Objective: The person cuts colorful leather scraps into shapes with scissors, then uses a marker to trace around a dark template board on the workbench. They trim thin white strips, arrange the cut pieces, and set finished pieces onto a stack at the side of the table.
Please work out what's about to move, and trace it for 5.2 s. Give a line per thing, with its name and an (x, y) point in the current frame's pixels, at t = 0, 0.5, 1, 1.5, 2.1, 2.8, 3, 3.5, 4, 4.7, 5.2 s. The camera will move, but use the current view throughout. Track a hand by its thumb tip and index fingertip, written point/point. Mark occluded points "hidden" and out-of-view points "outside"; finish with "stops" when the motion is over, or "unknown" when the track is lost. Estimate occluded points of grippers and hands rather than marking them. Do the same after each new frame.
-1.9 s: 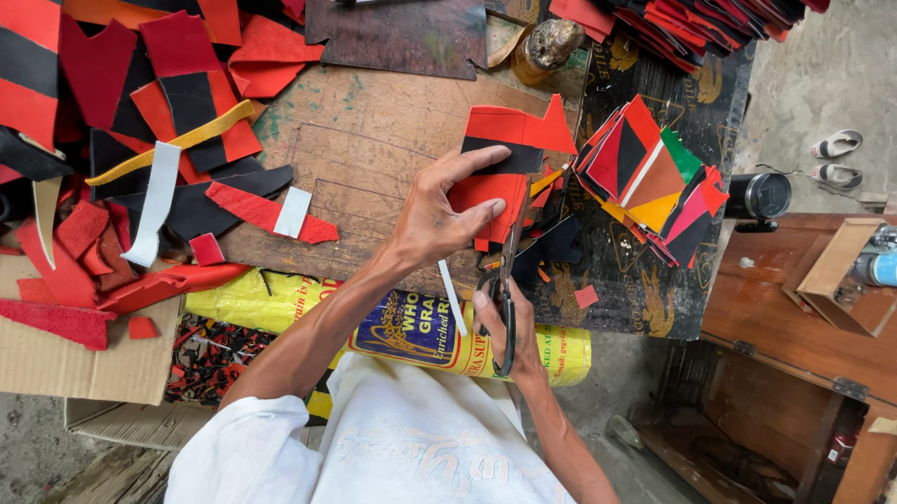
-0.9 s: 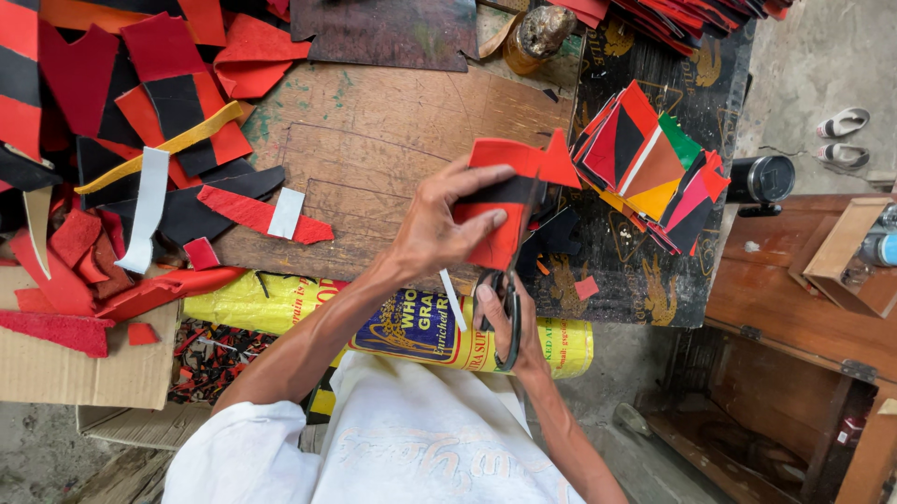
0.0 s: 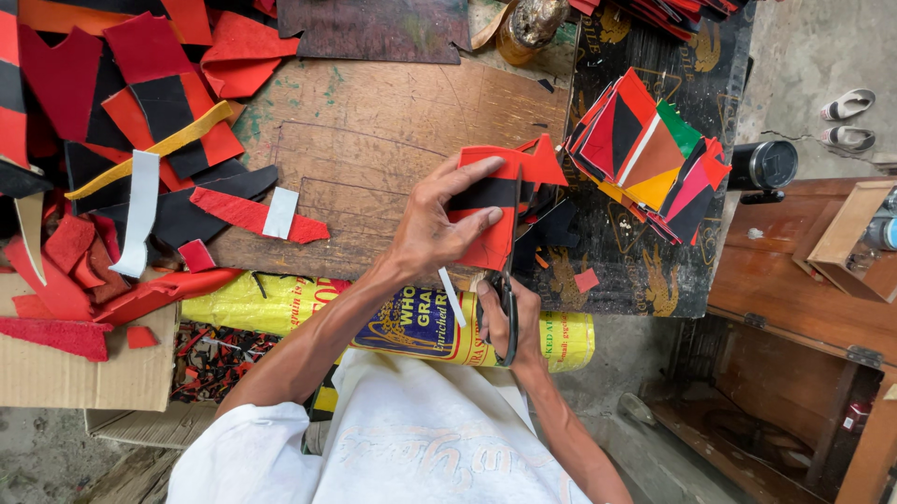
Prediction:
black-handled scissors: (505, 277) (502, 271) (470, 220) (470, 220) (470, 220) (470, 220) (470, 220) (470, 220) (470, 220) (472, 202) (386, 136)
red leather piece with black stripe: (486, 203) (466, 227) (451, 185) (738, 193) (679, 189) (689, 182) (689, 182) (694, 176) (691, 191) stops
black leather scrap: (556, 227) (556, 227) (556, 227) (556, 227) (556, 227) (556, 227) (556, 227) (556, 227) (556, 227) (622, 262) (645, 266)
left hand: (494, 216)/(499, 158) (473, 236)/(476, 183) (451, 183)/(442, 129) (657, 188)/(686, 164) (639, 195)/(658, 177) (592, 145)/(600, 91) (599, 149)/(609, 97) (591, 144)/(607, 95) (459, 191)/(428, 143) (462, 165)/(452, 131) (386, 89)/(375, 67)
right hand: (480, 283)/(479, 298) (481, 284)/(476, 298) (487, 239)/(495, 224) (735, 208)/(758, 193) (673, 199)/(694, 189) (654, 192)/(688, 167) (652, 187)/(682, 164) (660, 186)/(682, 163) (564, 269)/(597, 249) (641, 268)/(659, 253) (569, 289)/(582, 268)

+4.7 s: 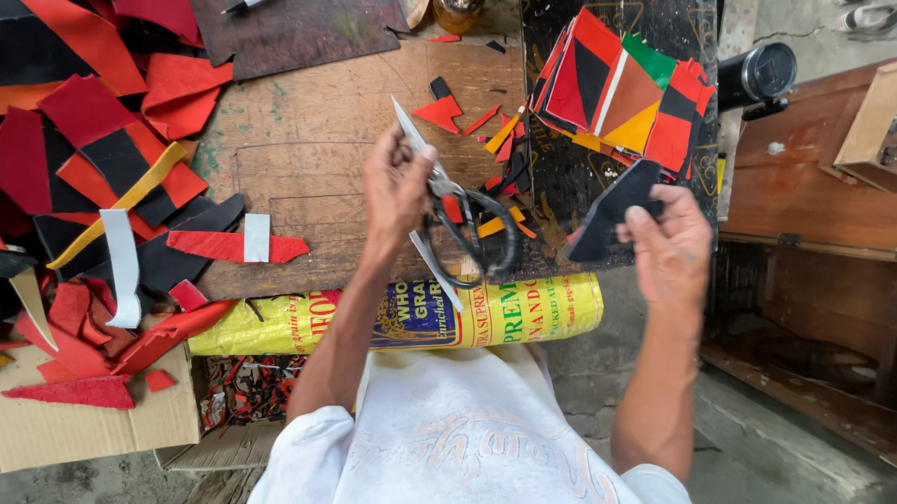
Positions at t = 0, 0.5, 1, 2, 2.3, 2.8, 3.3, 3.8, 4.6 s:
black-handled scissors: (442, 186) (342, 139) stops
black leather scrap: (614, 213) (637, 213) stops
bunch of red, orange and black offcuts: (469, 120) (469, 120) (477, 127) (403, 105) (313, 204) hidden hidden hidden hidden
bunch of yellow, red and black trimmings: (500, 223) (500, 223) (500, 223) (473, 196) (459, 183) (459, 183) (471, 192) (478, 199) hidden
left hand: (430, 150)/(413, 117) (338, 91)/(322, 72) (526, 207)/(527, 116) (418, 75)/(422, 89) (343, 188)/(347, 204) (301, 412)/(257, 390) (451, 224)/(505, 161) (472, 195)/(478, 182) (323, 307)/(310, 306)
right hand: (636, 215)/(653, 195) (569, 250)/(578, 227) (540, 250)/(556, 225) (454, 216)/(484, 150) (451, 195)/(463, 138) (497, 185)/(500, 144) (561, 192)/(564, 163) (542, 175)/(554, 167) (442, 185)/(429, 161)

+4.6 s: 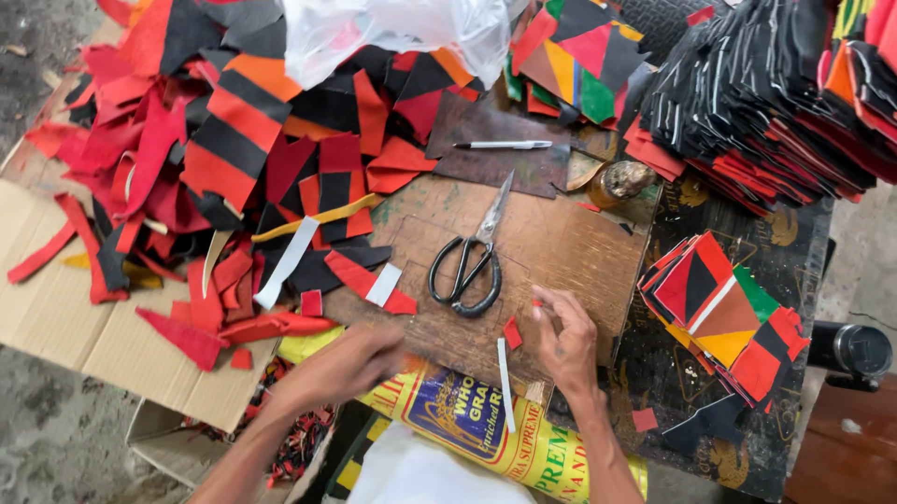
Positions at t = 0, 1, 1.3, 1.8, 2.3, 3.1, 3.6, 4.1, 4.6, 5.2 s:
black-handled scissors: (479, 245) (479, 245) (479, 245) (479, 248) (436, 221) (342, 192) stops
multicolored patchwork leather panel: (577, 59) (581, 58) (574, 89) (575, 252) (573, 255) (509, 250) (506, 251) (507, 252) (508, 251) (519, 252)
left hand: (388, 364)/(378, 358) (546, 73)/(534, 38) (549, 127)/(540, 127) (492, 268)/(465, 231) (446, 240)/(433, 215) (429, 203)/(424, 187) (491, 154)/(493, 146) unknown
right hand: (534, 311)/(532, 287) (413, 384)/(405, 360) (550, 306)/(543, 275) (588, 278)/(602, 259) (595, 272)/(605, 254) (536, 273)/(563, 239) (552, 278)/(567, 254) (547, 277)/(548, 259) (508, 290)/(564, 249) (514, 277)/(524, 261)

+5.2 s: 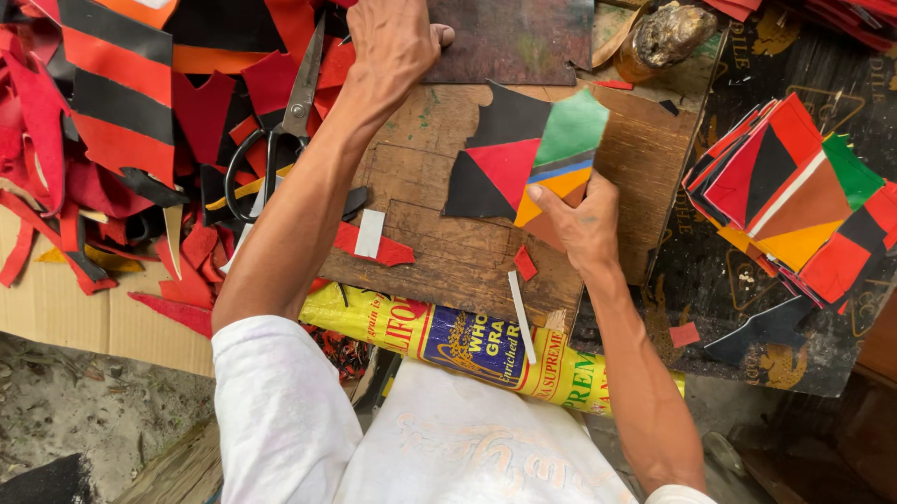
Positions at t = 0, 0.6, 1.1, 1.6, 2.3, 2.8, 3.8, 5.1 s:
multicolored patchwork leather panel: (530, 158) (542, 163) (544, 162) (539, 161) (491, 205) stops
white marker pen: hidden (426, 16) (437, 5) (409, 28) (314, 110) (359, 78) (419, 98) (400, 113)
dark brown template board: (498, 34) (498, 34) (498, 34) (481, 25) (518, 110) (569, 98) (519, 156) (515, 159)
left hand: (443, 14)/(422, 1) (428, 60)/(406, 25) (451, 47)/(400, 7) outside (423, 93)/(416, 75) (448, 58)/(441, 61) (441, 131)/(420, 134) (428, 142)/(417, 136)
right hand: (527, 188)/(538, 164) (544, 212)/(554, 165) (557, 192)/(578, 160) (573, 196)/(596, 154) (670, 134)/(639, 109) (678, 125)/(712, 87) (593, 174)/(622, 147) (590, 181)/(624, 145)

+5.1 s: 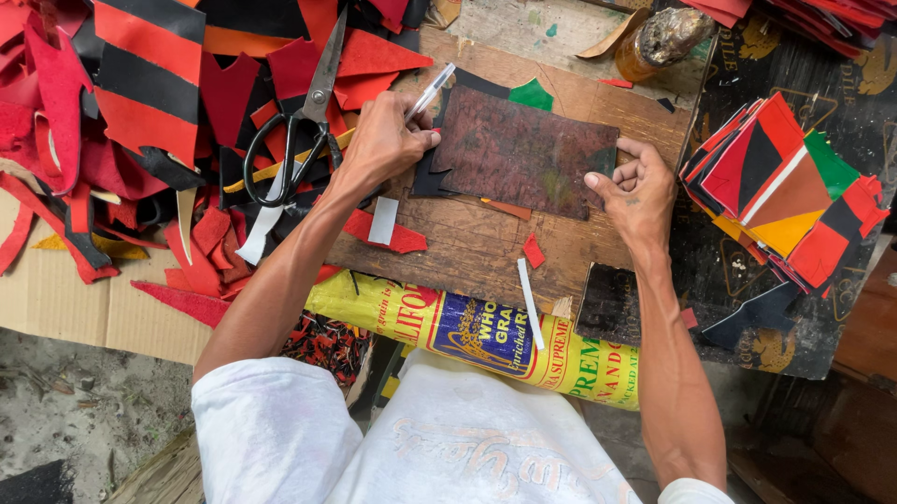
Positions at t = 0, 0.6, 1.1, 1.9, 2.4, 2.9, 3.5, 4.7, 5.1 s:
white marker pen: (430, 92) (432, 101) (433, 94) (429, 90) (431, 91) (420, 84) (426, 86) (417, 111) (418, 109)
left hand: (434, 137)/(424, 131) (435, 135)/(423, 135) (442, 140)/(423, 132) (437, 138)/(422, 130) (442, 134)/(423, 126) (437, 127)/(424, 129) (439, 131)/(422, 126) (428, 155)/(408, 152) (429, 148)/(409, 151)
right hand: (588, 179)/(619, 144) (595, 175)/(626, 141) (596, 172)/(625, 138) (594, 162)/(620, 125) (596, 169)/(627, 134) (596, 175)/(628, 140) (590, 176)/(624, 139) (587, 183)/(612, 146) (585, 179)/(609, 148)

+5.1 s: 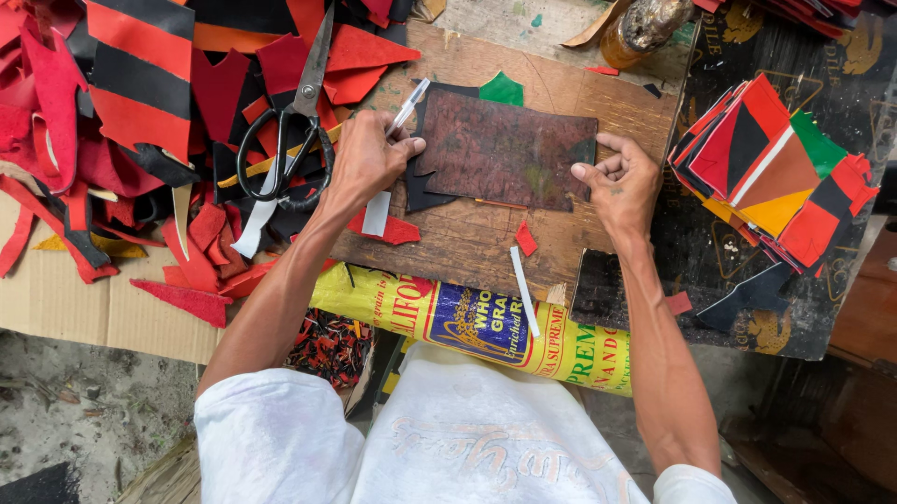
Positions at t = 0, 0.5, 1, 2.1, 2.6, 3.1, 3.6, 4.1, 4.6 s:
left hand: (421, 143)/(402, 146) (417, 133)/(399, 144) (420, 136)/(399, 146) (409, 161)/(397, 164) (415, 162)/(398, 162) (420, 159)/(406, 156) (414, 173)/(404, 159) (416, 170)/(404, 163) (403, 132)/(407, 136)
right hand: (577, 169)/(599, 138) (575, 167)/(596, 139) (573, 170)/(596, 142) (488, 202)/(489, 142) (486, 209)/(491, 141) (484, 207)/(490, 140) (483, 205)/(490, 140) (484, 204)/(491, 140) (489, 185)/(491, 135)

